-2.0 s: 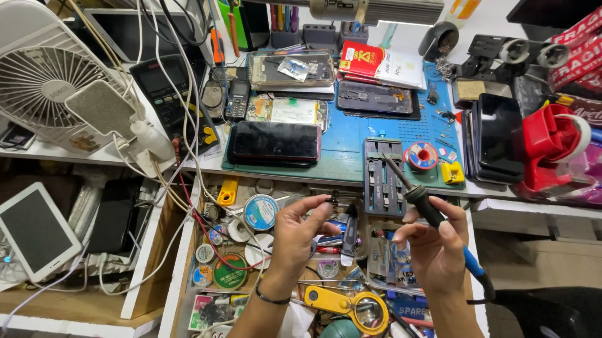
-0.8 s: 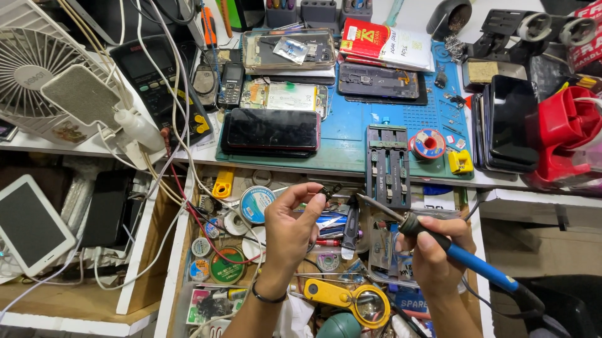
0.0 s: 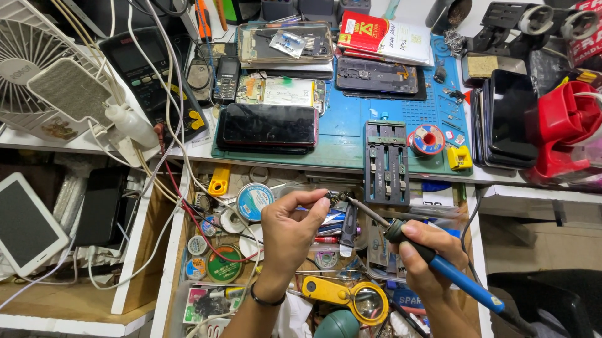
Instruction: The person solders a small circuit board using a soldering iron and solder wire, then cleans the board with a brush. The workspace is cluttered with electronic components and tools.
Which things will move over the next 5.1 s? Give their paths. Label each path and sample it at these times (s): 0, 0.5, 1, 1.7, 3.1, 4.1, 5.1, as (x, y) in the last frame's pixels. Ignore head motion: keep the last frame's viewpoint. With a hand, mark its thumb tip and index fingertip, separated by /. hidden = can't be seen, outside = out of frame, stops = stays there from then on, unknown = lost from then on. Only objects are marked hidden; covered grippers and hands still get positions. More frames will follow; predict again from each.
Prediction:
blue-handled soldering iron: (425, 253) (426, 253) (428, 255) (427, 254) (430, 255) (439, 264) (430, 267)
right hand: (405, 245)/(407, 231) (405, 246)/(408, 232) (408, 248)/(411, 233) (408, 246)/(410, 232) (409, 246)/(412, 232) (421, 254)/(422, 242) (410, 257)/(409, 245)

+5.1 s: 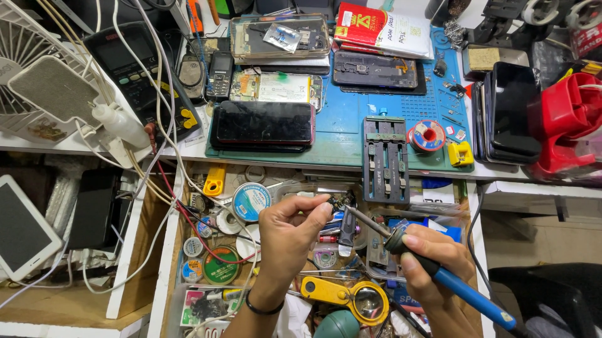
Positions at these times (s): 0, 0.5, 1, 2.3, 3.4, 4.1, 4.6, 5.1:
blue-handled soldering iron: (429, 265) (436, 267) (430, 264) (477, 254) (472, 249) (459, 207) (448, 205) (446, 204)
small dark circuit board: (339, 201) (339, 201) (340, 202) (355, 229) (355, 228) (327, 194) stops
left hand: (328, 207)/(330, 200) (329, 206)/(332, 200) (330, 208)/(331, 199) (347, 233)/(349, 222) (346, 232)/(350, 223) (317, 196)/(318, 191) stops
right hand: (408, 255)/(407, 242) (417, 256)/(416, 242) (409, 253)/(408, 240) (460, 239)/(472, 233) (455, 234)/(468, 228) (441, 188)/(441, 187) (432, 189)/(432, 184) (431, 188)/(430, 183)

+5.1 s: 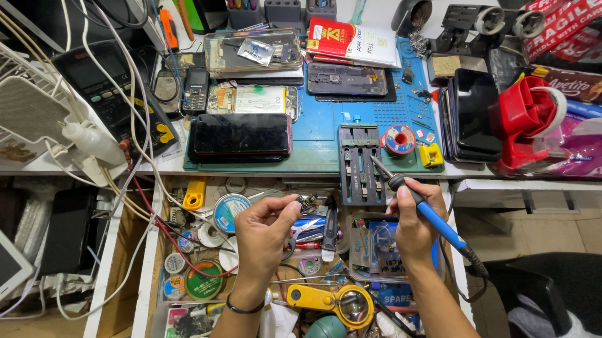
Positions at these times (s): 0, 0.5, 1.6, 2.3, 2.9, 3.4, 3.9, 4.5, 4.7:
blue-handled soldering iron: (420, 203) (420, 203) (432, 240) (405, 254) stops
right hand: (404, 189)/(404, 184) (405, 190)/(405, 185) (414, 229)/(414, 222) (386, 248)/(387, 238) stops

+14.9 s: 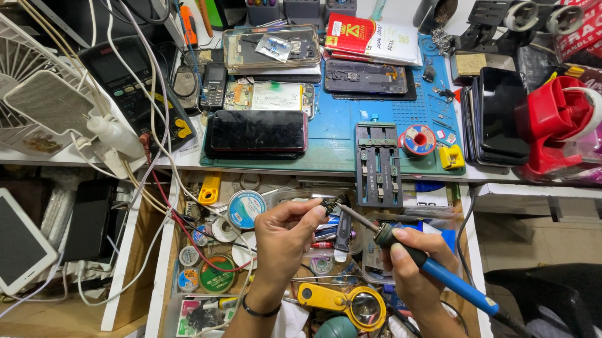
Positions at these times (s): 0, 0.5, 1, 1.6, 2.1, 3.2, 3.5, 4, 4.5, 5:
blue-handled soldering iron: (417, 257) (417, 257) (419, 259) (417, 257) (429, 259) stops
right hand: (397, 247)/(400, 237) (396, 247)/(399, 236) (399, 247)/(401, 237) (398, 246)/(400, 237) (412, 250)/(415, 241) (409, 247)/(408, 236) stops

